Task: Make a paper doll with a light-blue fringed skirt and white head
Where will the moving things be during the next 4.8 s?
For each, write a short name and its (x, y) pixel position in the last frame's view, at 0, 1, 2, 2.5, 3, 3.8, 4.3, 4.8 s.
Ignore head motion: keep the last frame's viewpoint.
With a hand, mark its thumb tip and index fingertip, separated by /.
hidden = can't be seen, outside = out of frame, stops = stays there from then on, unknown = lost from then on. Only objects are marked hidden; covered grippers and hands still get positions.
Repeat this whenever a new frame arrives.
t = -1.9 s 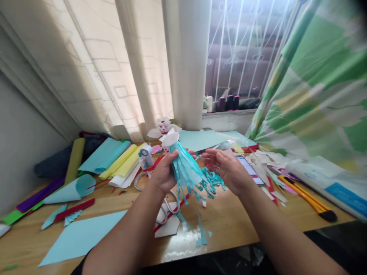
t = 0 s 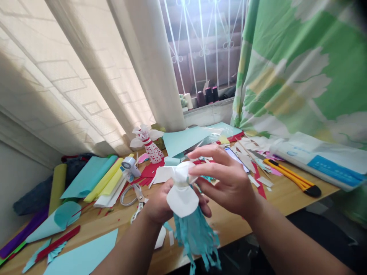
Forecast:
paper doll with light-blue fringed skirt and white head: (189, 214) (180, 203) (199, 197) (193, 199) (192, 205) (190, 206) (192, 211) (189, 192)
left hand: (189, 192)/(202, 200) (178, 185)/(194, 190) (205, 190)/(208, 186) (192, 177)/(198, 187) (191, 181)/(204, 175) (191, 180)/(202, 174) (192, 181)/(203, 179) (190, 178)/(189, 169)
right hand: (199, 175)/(191, 175) (199, 184)/(187, 185) (197, 180)/(190, 170) (199, 175)/(188, 167) (195, 177)/(184, 170) (189, 182)/(184, 169) (194, 183)/(187, 173) (194, 177)/(192, 163)

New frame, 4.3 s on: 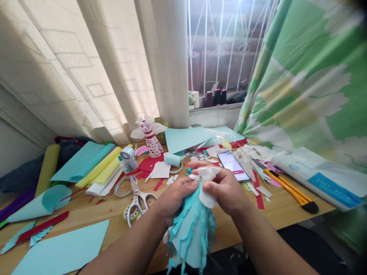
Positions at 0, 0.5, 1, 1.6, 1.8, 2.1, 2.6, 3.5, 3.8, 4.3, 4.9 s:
paper doll with light-blue fringed skirt and white head: (197, 214) (195, 193) (200, 196) (204, 197) (203, 196) (196, 191) (200, 187) (195, 182) (180, 190) (184, 174) (181, 174)
left hand: (199, 182)/(209, 181) (198, 179)/(196, 169) (202, 185)/(192, 165) (191, 188)/(202, 185) (191, 187)/(200, 184) (185, 181)/(191, 179) (188, 187)/(194, 187) (188, 168)/(187, 161) (163, 162)/(172, 156) (163, 150)/(165, 148) (177, 155)/(182, 153)
right hand: (203, 185)/(195, 173) (203, 179)/(201, 164) (205, 178)/(203, 168) (208, 175)/(207, 167) (204, 173)/(202, 166) (192, 190)/(192, 162) (196, 187)/(195, 155) (187, 198)/(199, 154) (199, 202)/(188, 163) (185, 191)/(191, 164) (183, 190)/(187, 166)

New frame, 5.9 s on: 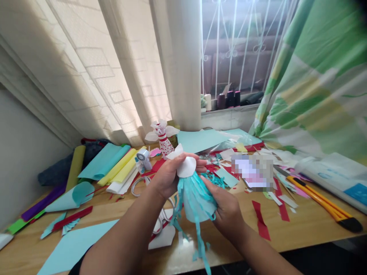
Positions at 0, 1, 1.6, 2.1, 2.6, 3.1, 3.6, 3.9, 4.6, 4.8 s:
paper doll with light-blue fringed skirt and white head: (194, 187) (199, 188) (199, 191) (198, 190) (202, 190) (200, 188) (202, 187) (205, 183) (192, 192) (187, 205)
left hand: (187, 155)/(197, 158) (175, 153)/(174, 160) (184, 150)/(184, 157) (192, 164)/(194, 167) (195, 166)/(198, 171) unknown
right hand: (207, 199)/(202, 177) (212, 195)/(208, 179) (211, 196)/(206, 180) (211, 194)/(205, 178) (214, 193)/(207, 176) (211, 194)/(206, 176) (212, 193)/(208, 176) (216, 192)/(213, 174) (198, 203)/(203, 191) (196, 210)/(200, 199)

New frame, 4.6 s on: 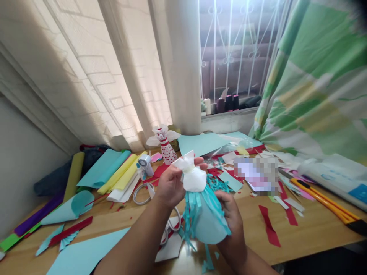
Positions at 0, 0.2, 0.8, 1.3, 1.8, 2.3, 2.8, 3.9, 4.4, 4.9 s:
paper doll with light-blue fringed skirt and white head: (201, 199) (197, 213) (197, 222) (199, 212) (204, 198) (205, 196) (201, 194) (197, 194) (196, 200) (195, 204)
left hand: (184, 165)/(194, 156) (193, 168)/(205, 168) (197, 181)/(197, 179) (197, 175)/(196, 173) (186, 177)/(185, 175) (189, 175)/(187, 177) (188, 174)/(188, 176) (184, 168)/(191, 162) (194, 178)/(193, 178) (196, 189)/(194, 187)
right hand: (207, 209)/(212, 197) (205, 217)/(209, 205) (204, 222)/(208, 210) (206, 214)/(208, 203) (206, 210)/(211, 197) (204, 211)/(209, 196) (202, 212)/(209, 194) (201, 212)/(208, 194) (200, 214)/(205, 197) (195, 219)/(204, 199)

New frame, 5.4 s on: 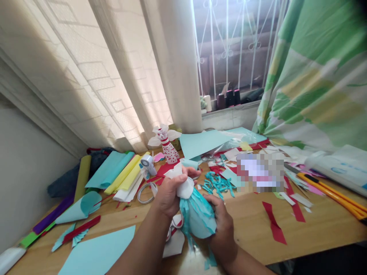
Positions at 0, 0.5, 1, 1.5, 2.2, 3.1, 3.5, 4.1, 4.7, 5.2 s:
paper doll with light-blue fringed skirt and white head: (193, 202) (194, 202) (195, 201) (195, 203) (196, 201) (208, 174) (204, 171) (192, 175) (187, 165) (182, 159)
left hand: (187, 176)/(187, 176) (189, 181)/(192, 176) (183, 176)/(188, 172) (177, 178)/(190, 173) (173, 180)/(191, 168) (189, 181)/(190, 174) (205, 194)/(196, 166) (192, 191)/(185, 170) (165, 174)/(166, 172) (182, 192)/(183, 192)
right hand: (197, 219)/(204, 198) (196, 219)/(204, 198) (196, 218)/(204, 199) (197, 219)/(204, 201) (198, 219)/(206, 199) (211, 186)/(222, 176) (203, 187)/(214, 174) (210, 181)/(206, 156) (184, 160)/(185, 155) (180, 154)/(181, 149)

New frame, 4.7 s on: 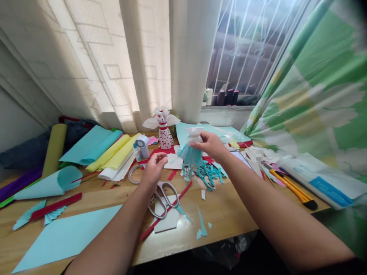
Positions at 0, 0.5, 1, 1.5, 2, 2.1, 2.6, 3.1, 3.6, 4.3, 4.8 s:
paper doll with light-blue fringed skirt and white head: (193, 150) (194, 143) (187, 163) (186, 168) (187, 168) (187, 168) (186, 168) (186, 168) (185, 168) (183, 168) (174, 141)
left hand: (168, 156)/(166, 155) (180, 175)/(181, 175) (177, 195)/(183, 199) (175, 168)/(176, 165) (182, 154)/(182, 154) (183, 153)/(183, 154) (184, 153)/(184, 154) (180, 157)/(179, 156) (183, 163)/(181, 161) (186, 166)/(181, 154) (179, 142)/(175, 137)
right hand: (191, 145)/(191, 140) (194, 137)/(194, 132) (185, 160)/(184, 153) (194, 165)/(191, 155) (193, 161)/(193, 163) (193, 161)/(192, 162) (192, 160)/(192, 163) (192, 160)/(192, 164) (192, 161)/(191, 165) (210, 156)/(207, 154) (224, 164)/(221, 162)

